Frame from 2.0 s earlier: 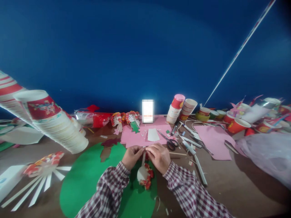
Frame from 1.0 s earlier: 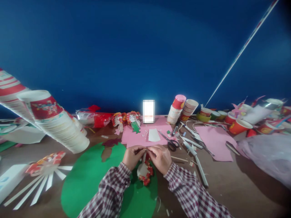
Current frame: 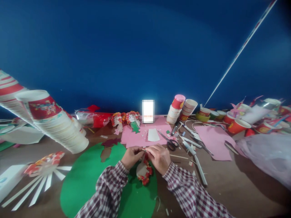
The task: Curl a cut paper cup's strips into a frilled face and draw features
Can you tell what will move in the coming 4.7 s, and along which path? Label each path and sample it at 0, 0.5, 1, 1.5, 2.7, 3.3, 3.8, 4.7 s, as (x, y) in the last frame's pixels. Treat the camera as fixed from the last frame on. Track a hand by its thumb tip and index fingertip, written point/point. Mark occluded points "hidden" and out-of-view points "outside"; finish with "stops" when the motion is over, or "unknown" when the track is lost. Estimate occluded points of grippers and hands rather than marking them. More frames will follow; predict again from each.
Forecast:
frilled red and white cut paper cup: (144, 171) (144, 172) (144, 170) (144, 170) (145, 165) stops
left hand: (145, 151)/(145, 154) (145, 149)/(146, 153) (145, 151)/(145, 150) (144, 148)/(143, 145) (146, 153)/(144, 146) (146, 153)/(144, 145) (145, 149)/(144, 145) (145, 151)/(142, 141)

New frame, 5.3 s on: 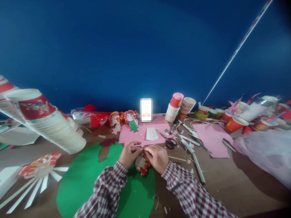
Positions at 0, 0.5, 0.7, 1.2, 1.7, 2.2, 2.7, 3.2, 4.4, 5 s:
frilled red and white cut paper cup: (142, 163) (141, 162) (142, 161) (142, 160) (142, 160) (142, 161) (142, 160) (143, 160) (143, 159) (142, 157)
right hand: (147, 151)/(145, 151) (146, 151)/(143, 150) (146, 151)/(144, 150) (146, 151)/(143, 149) (146, 151)/(144, 151) (148, 150)/(144, 148) (149, 150)/(144, 147) (149, 151)/(143, 148) (148, 149)/(145, 146) (152, 145)/(150, 144)

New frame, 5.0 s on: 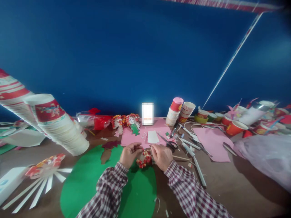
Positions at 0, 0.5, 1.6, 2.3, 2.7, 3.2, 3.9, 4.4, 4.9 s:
frilled red and white cut paper cup: (144, 159) (144, 156) (146, 152) (145, 151) (144, 153) (145, 154) (145, 153) (147, 153) (148, 150)
right hand: (153, 148)/(151, 147) (150, 151)/(149, 142) (147, 155)/(150, 139) (149, 153)/(151, 140) (146, 154)/(149, 141) (148, 154)/(150, 142) (148, 153)/(150, 141) (150, 154)/(152, 140) (149, 151)/(153, 138)

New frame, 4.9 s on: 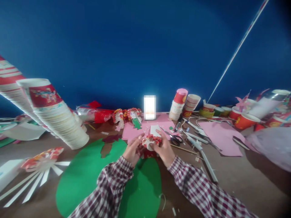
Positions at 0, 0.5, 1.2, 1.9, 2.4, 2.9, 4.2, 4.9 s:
left hand: (142, 137)/(145, 134) (150, 143)/(144, 138) (148, 140)/(147, 138) (148, 142)/(148, 143) (149, 143)/(144, 134) (146, 141)/(145, 137) stops

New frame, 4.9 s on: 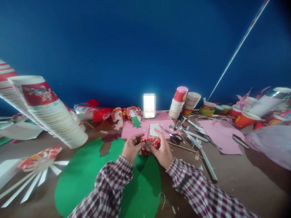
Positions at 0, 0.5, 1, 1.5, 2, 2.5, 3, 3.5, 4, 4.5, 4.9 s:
right hand: (151, 144)/(157, 128) (151, 144)/(157, 128) (151, 144)/(157, 128) (151, 144)/(157, 128) (150, 144)/(156, 128) (150, 146)/(154, 129) (150, 147)/(154, 129) (148, 147)/(151, 130) (148, 147)/(151, 131) (148, 147)/(150, 131) (148, 146)/(152, 130)

